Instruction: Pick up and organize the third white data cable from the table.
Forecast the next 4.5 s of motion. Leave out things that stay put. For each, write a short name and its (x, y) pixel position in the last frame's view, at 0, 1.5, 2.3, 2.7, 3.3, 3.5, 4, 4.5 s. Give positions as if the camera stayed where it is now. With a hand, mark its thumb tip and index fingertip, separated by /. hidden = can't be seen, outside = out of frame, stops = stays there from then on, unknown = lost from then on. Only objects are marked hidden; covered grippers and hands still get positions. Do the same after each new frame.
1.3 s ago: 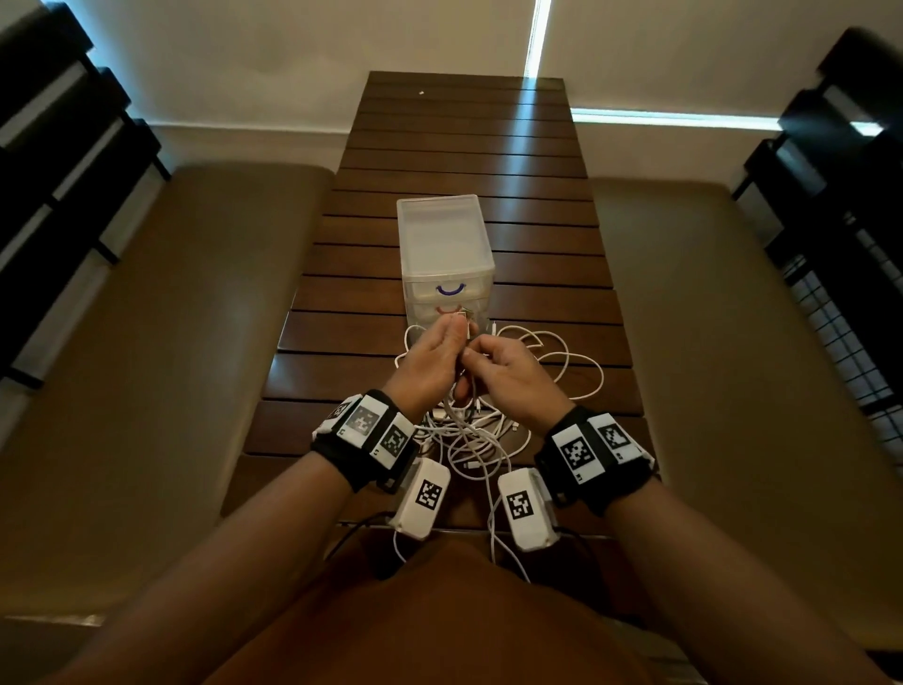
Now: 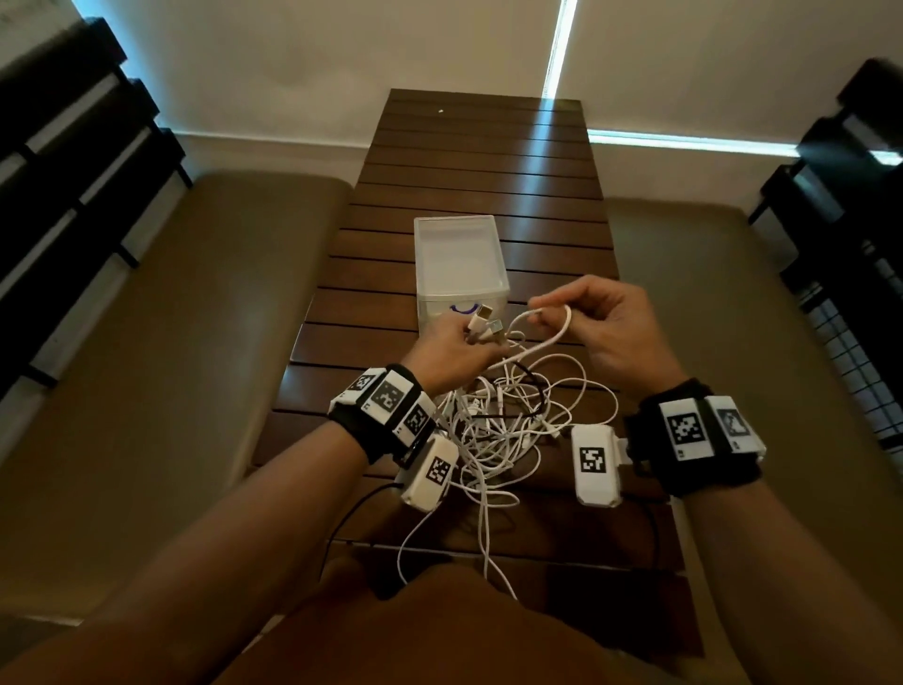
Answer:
bunch of white data cables: (484, 328) (458, 362) (444, 370) (465, 359) (455, 336) (487, 307) (639, 493) (718, 596)
white data cable: (562, 322) (574, 265) (492, 312) (535, 369) (594, 446) (589, 531) hidden hidden
left hand: (507, 346)/(505, 353) (489, 378)/(479, 393) (476, 390)/(465, 398) (494, 375)/(484, 383) (478, 343)/(484, 353) (513, 312)/(528, 336) (722, 411)/(719, 438) (790, 583)/(802, 589)
right hand: (542, 313)/(536, 301) (566, 223)/(552, 220) (507, 293)/(496, 313) (504, 344)/(478, 306) (603, 350)/(596, 368) (674, 475)/(680, 489) (602, 554)/(596, 572) (674, 680)/(673, 638)

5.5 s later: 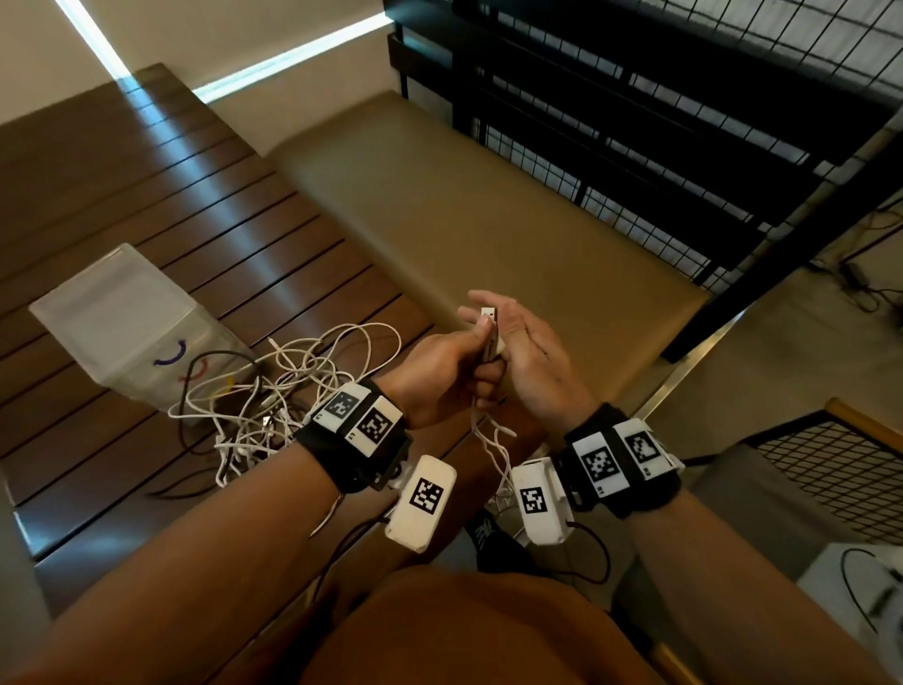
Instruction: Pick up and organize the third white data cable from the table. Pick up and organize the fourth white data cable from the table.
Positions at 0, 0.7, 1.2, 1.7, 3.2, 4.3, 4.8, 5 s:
bunch of white data cables: (487, 412) (481, 394) (443, 418) (401, 432) (134, 476) (216, 426) (116, 480) (114, 500)
white data cable: hidden hidden hidden hidden hidden (202, 333) (186, 326) (228, 330)
tangled pile of cables: (271, 395) (271, 395) (271, 395) (271, 395) (271, 395) (172, 433) (212, 443) (181, 453)
left hand: (491, 314)/(503, 349) (484, 295)/(491, 311) (431, 318)/(440, 295) (404, 351)/(407, 313) (162, 453)/(192, 448) (240, 420)/(238, 421) (164, 452)/(152, 455) (166, 468)/(140, 461)
right hand: (498, 300)/(465, 299) (494, 316)/(437, 362) (533, 472)/(540, 489) (382, 333)/(367, 323) (282, 394)/(283, 400) (208, 338)/(199, 351) (222, 317)/(214, 325) (191, 299)/(169, 306)

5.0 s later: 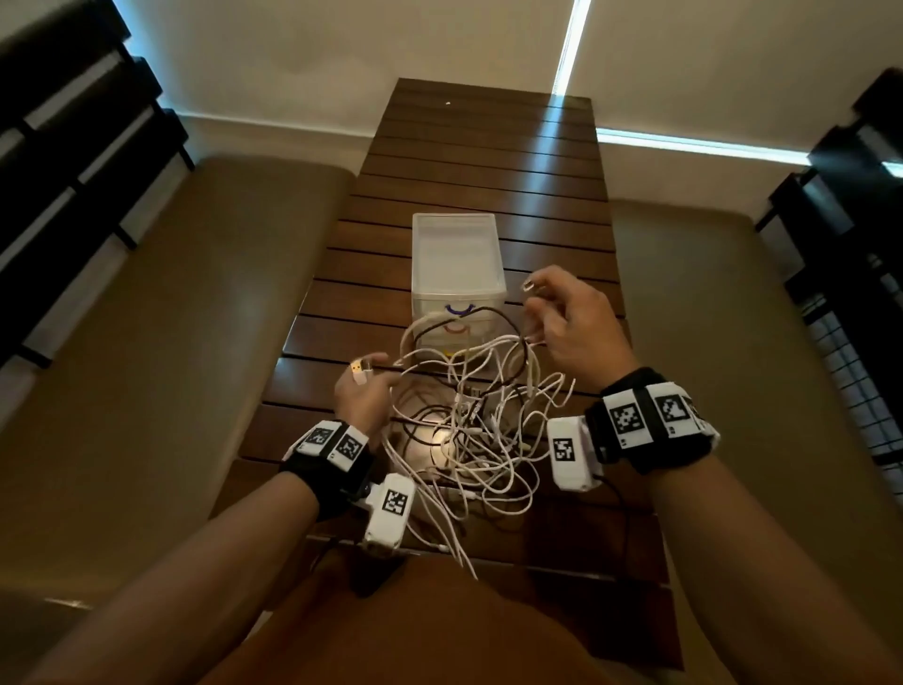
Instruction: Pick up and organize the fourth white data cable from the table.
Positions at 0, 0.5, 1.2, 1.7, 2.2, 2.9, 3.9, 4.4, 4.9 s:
bunch of white data cables: (361, 371) (439, 354) (439, 356) (452, 358) (418, 371) (423, 384) (419, 388) (445, 391) (429, 359)
white data cable: (533, 339) (488, 322) (466, 346) (525, 287) (492, 335) (481, 366) (484, 337) (527, 514) (515, 423)
tangled pile of cables: (473, 417) (486, 421) (465, 445) stops
left hand: (398, 379)/(392, 362) (480, 340)/(478, 372) (473, 351)/(473, 369) (475, 365)/(476, 381) (446, 369)/(447, 396) (448, 390)/(440, 410) (446, 392)/(451, 402) (475, 401)/(474, 404) (460, 382)/(465, 363)
right hand: (532, 299)/(517, 293) (491, 307)/(476, 307) (471, 325)/(480, 273) (479, 356)/(468, 346) (546, 325)/(555, 286) (502, 353)/(499, 292) (503, 316)/(498, 321) (474, 387)/(476, 390) (524, 356)/(520, 365)

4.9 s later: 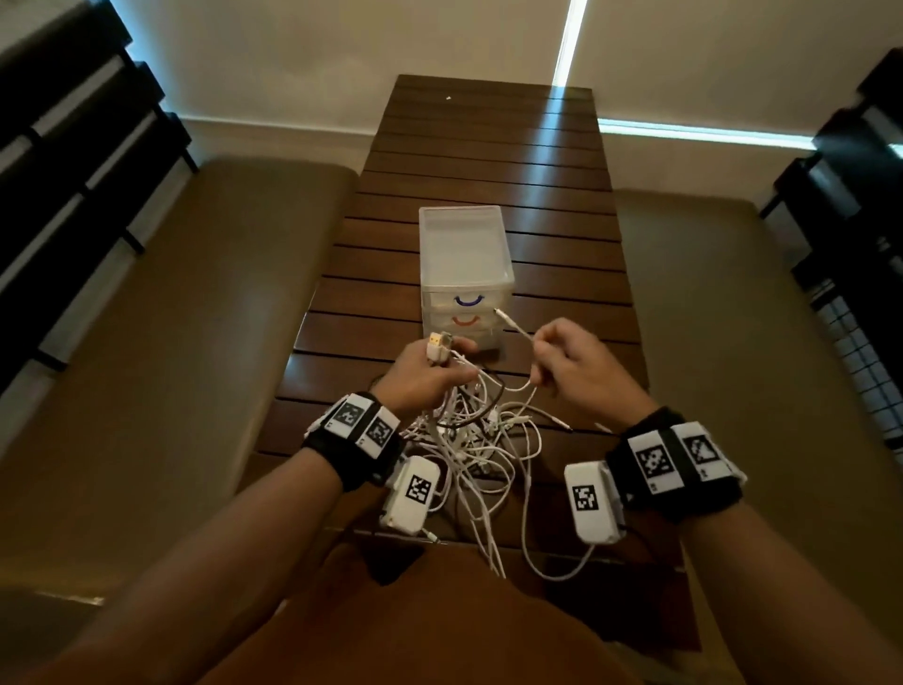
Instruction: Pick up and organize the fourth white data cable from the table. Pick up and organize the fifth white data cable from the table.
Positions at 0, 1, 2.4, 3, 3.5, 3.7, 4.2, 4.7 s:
bunch of white data cables: (440, 349) (522, 351) (750, 603) (655, 617) (684, 634) (667, 610) (612, 508) (462, 404)
white data cable: (528, 410) (580, 568) hidden hidden hidden hidden hidden hidden
left hand: (472, 371)/(476, 352) (542, 351)/(524, 361) (753, 655)/outside (792, 635)/(837, 683) (712, 594)/(746, 609) unknown
right hand: (535, 343)/(531, 352) (601, 527)/(588, 520) (641, 683)/(675, 636) outside (735, 518)/(708, 502) (718, 487)/(687, 479) (725, 398)/(671, 376) (514, 460)/(526, 497)

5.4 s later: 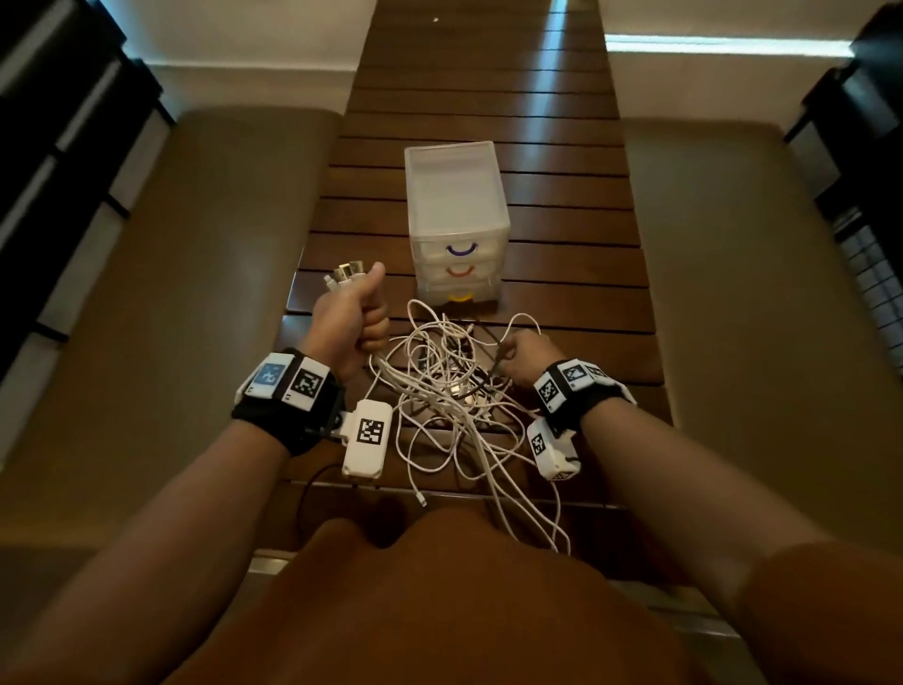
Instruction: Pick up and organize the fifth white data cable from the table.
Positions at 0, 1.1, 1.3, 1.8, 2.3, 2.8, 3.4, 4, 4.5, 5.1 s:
bunch of white data cables: (378, 364) (466, 317) (465, 334) (445, 291) (461, 278) (414, 321) (452, 295) (458, 284) (464, 310) (452, 320)
white data cable: hidden (503, 252) (522, 226) (482, 297) (494, 314) (505, 330) (520, 273) (504, 321) (523, 315) (534, 290)
left hand: (381, 268)/(361, 304) (491, 337)/(493, 329) (486, 361)/(484, 348) (461, 325)/(473, 301) (476, 273)/(488, 290) (431, 232)/(431, 255) (491, 310)/(489, 311) (492, 304)/(481, 307) (489, 324)/(481, 328) (475, 336)/(463, 341)
right hand: (495, 370)/(499, 367) (524, 221)/(524, 219) (566, 145)/(558, 155) (489, 302)/(481, 313) (474, 288)/(476, 307) (513, 333)/(520, 342) (497, 255)/(487, 252) (490, 283)/(481, 298) (540, 311)/(518, 270) (567, 263)/(561, 236)

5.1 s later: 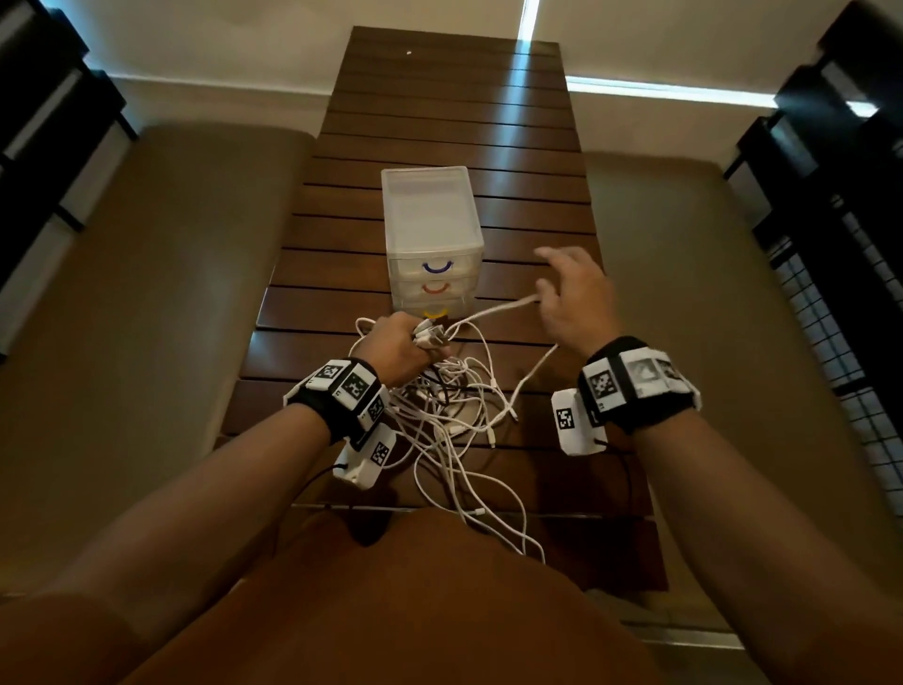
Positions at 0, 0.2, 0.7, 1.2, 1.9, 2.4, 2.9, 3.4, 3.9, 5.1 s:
bunch of white data cables: (429, 335) (442, 332) (430, 332) (450, 335) (440, 344) (456, 337) (410, 277) (499, 268) (507, 388) (682, 554)
white data cable: (508, 306) (505, 305) (498, 302) (478, 318) (470, 318) (464, 318) (564, 411) (573, 413) (674, 472) hidden
left hand: (452, 350)/(440, 356) (468, 350)/(447, 355) (446, 349)/(435, 360) (464, 354)/(451, 361) (462, 360)/(450, 369) (483, 365)/(471, 367) (441, 273)/(445, 295) (533, 264)/(534, 299) (603, 291)/(608, 340) (803, 546)/(795, 579)
right hand: (539, 280)/(533, 256) (461, 341)/(460, 342) (537, 285)/(538, 260) (488, 295)/(485, 326) (465, 337)/(461, 349) (472, 308)/(464, 326) (596, 340)/(586, 351) (576, 459)/(598, 432) (667, 542)/(658, 562) (657, 557)/(661, 592)

